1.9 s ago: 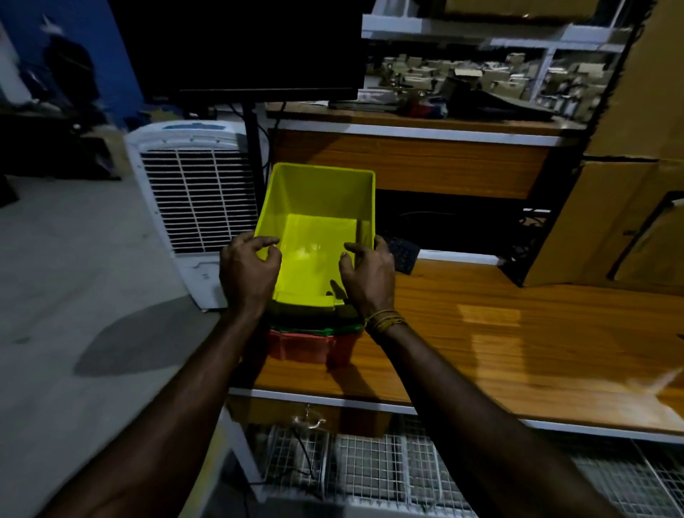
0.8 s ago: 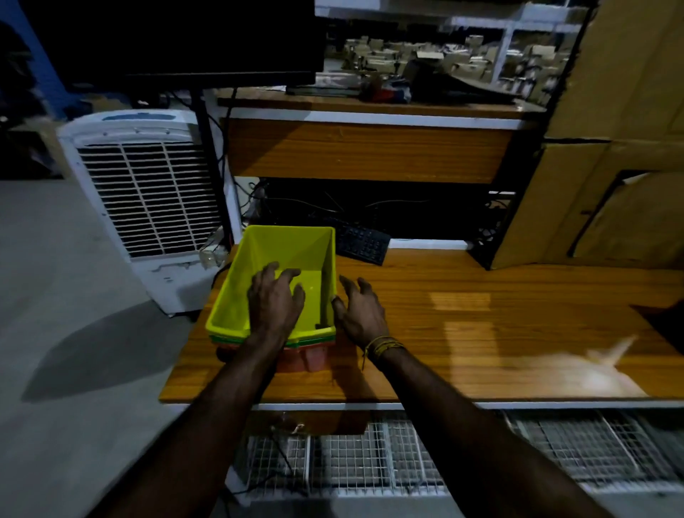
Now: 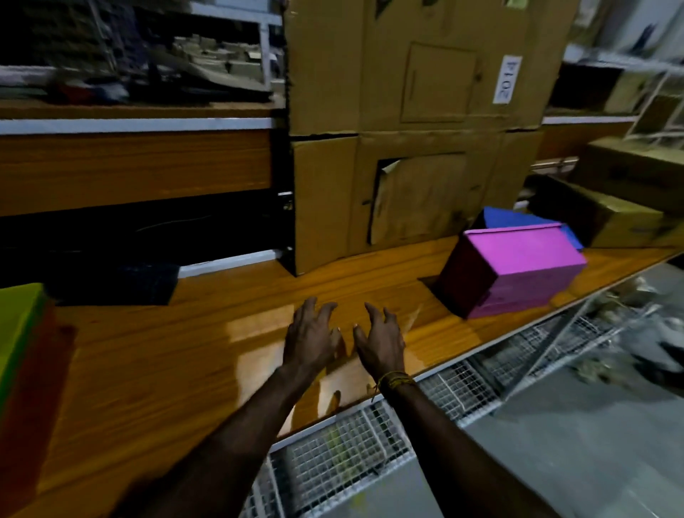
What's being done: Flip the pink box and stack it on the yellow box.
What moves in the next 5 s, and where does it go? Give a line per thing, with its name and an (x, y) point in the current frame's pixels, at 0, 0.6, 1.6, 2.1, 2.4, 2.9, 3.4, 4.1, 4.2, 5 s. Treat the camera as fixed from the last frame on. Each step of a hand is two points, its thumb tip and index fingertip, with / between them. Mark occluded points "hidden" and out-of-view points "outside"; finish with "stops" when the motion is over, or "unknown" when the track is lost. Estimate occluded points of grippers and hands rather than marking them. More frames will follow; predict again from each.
pink plastic bin: (513, 267) (552, 247) (478, 232) (375, 269) (328, 300) (301, 322) (297, 325) (346, 330) (353, 332) (373, 334)
left hand: (336, 325)/(332, 299) (492, 280)/(489, 252) (414, 247)/(415, 239) (392, 315)/(394, 302) (374, 361)/(376, 348) (300, 339)/(292, 325) (260, 327)/(257, 329) (272, 370)/(281, 353) (277, 379)/(285, 358) (310, 364)/(307, 350)
right hand: (358, 323)/(370, 302) (510, 267)/(521, 259) (451, 269)/(458, 261) (405, 285)/(394, 298) (369, 326)/(375, 316) (359, 347)/(356, 335) (334, 334)/(344, 317) (357, 365)/(348, 360) (364, 366)/(354, 359) (385, 371)/(384, 365)

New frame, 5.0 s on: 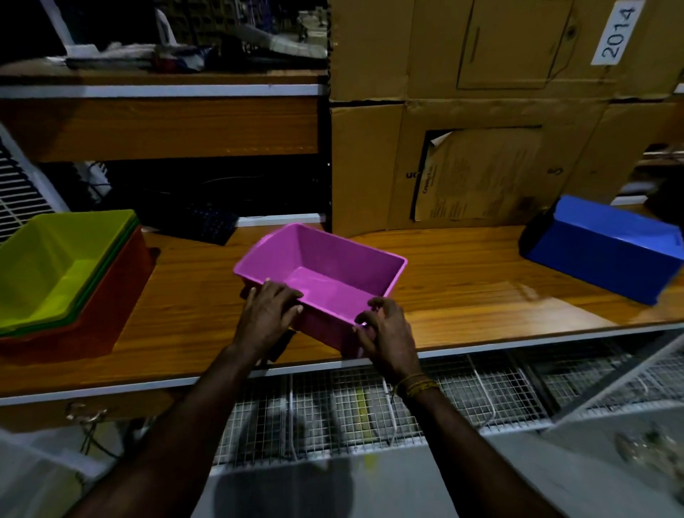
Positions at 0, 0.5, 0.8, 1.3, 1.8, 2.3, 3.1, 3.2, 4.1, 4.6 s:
pink plastic bin: (323, 283) (316, 284) (309, 284) (291, 290) (283, 290) (274, 291) (205, 198) (171, 177) (50, 233) (85, 262)
left hand: (296, 309)/(298, 297) (295, 313)/(299, 309) (307, 320)/(316, 313) (255, 318)/(261, 303) (214, 299)/(222, 286) (203, 294)/(212, 281) (88, 213)/(98, 203) (42, 195)/(55, 186) outside outside
right hand: (358, 330)/(359, 325) (351, 319)/(355, 303) (328, 308)/(348, 295) (309, 302)/(317, 283) (271, 299)/(292, 291) (251, 304)/(272, 299) (146, 215)/(165, 200) (110, 199)/(129, 181) outside (26, 275)/(48, 260)

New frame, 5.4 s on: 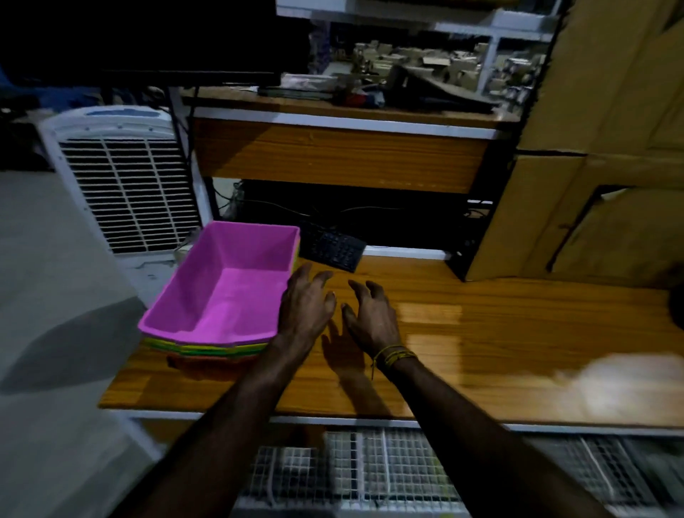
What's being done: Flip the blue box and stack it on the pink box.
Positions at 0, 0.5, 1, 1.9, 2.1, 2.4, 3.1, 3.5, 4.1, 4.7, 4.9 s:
blue plastic bin: outside outside outside outside outside outside outside (682, 298) (627, 302) (574, 301) (564, 300)
left hand: (330, 295)/(327, 273) (506, 329)/(500, 298) (653, 365)/(651, 331) outside outside outside outside (659, 326)/(616, 305) unknown
right hand: (345, 305)/(353, 279) (527, 337)/(534, 310) (679, 377)/outside outside outside outside outside outside outside outside (678, 335)/(670, 305)

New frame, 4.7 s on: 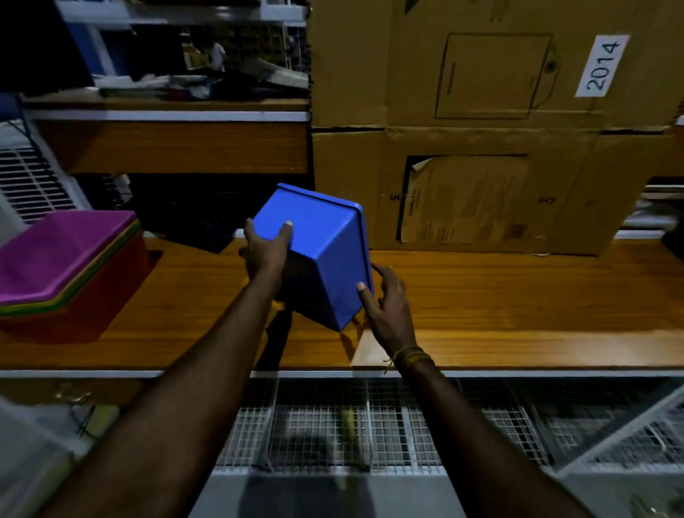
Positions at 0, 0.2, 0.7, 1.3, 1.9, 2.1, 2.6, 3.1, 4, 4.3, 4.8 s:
blue plastic bin: (312, 254) (308, 254) (303, 241) (278, 273) (261, 290) (261, 298) (250, 310) (242, 296) (221, 283) (219, 280) (229, 285)
left hand: (288, 228)/(250, 222) (297, 240)/(258, 227) (287, 245)/(268, 227) (245, 287)/(215, 254) (206, 306)/(190, 304) (209, 322)/(188, 316) (194, 339)/(181, 336) (171, 319)/(161, 311) (148, 261)/(152, 258) (159, 285)/(151, 274) (153, 291)/(149, 278)
right hand: (357, 283)/(369, 262) (334, 269)/(353, 247) (306, 254)/(322, 226) (298, 261)/(318, 246) (291, 313)/(285, 296) (293, 326)/(288, 310) (291, 351)/(282, 326) (274, 326)/(271, 311) (203, 297)/(195, 284) (171, 295)/(181, 286) (207, 310)/(208, 297)

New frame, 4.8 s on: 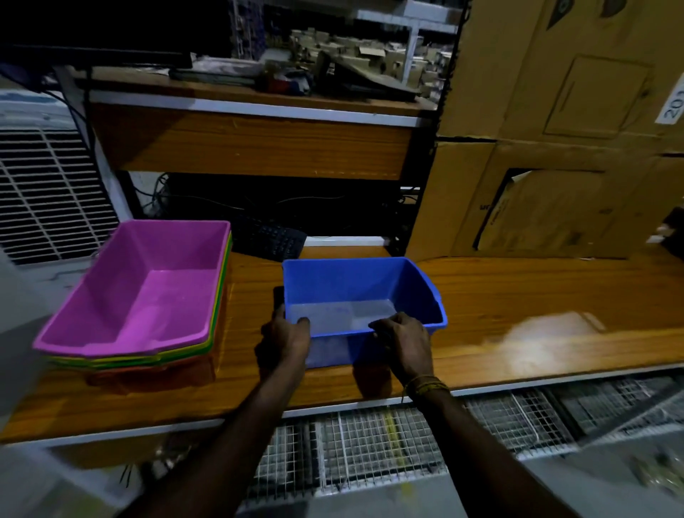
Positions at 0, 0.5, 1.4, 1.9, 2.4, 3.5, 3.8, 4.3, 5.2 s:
blue plastic bin: (361, 305) (370, 303) (378, 316) (378, 318) (377, 317) (308, 321) (299, 270) (148, 170) (118, 265)
left hand: (312, 320)/(295, 305) (369, 331)/(363, 326) (374, 336)/(355, 315) (348, 350)/(348, 327) (364, 332)/(354, 317) (285, 324)/(284, 313) (268, 271)/(266, 257) (88, 185)/(97, 171) (72, 263)/(68, 258)
right hand: (378, 338)/(372, 323) (403, 336)/(400, 329) (434, 322)/(432, 313) (434, 333)/(430, 318) (409, 324)/(406, 308) (332, 333)/(340, 327) (333, 274)/(349, 265) (202, 201)/(240, 182) (164, 270)/(188, 266)

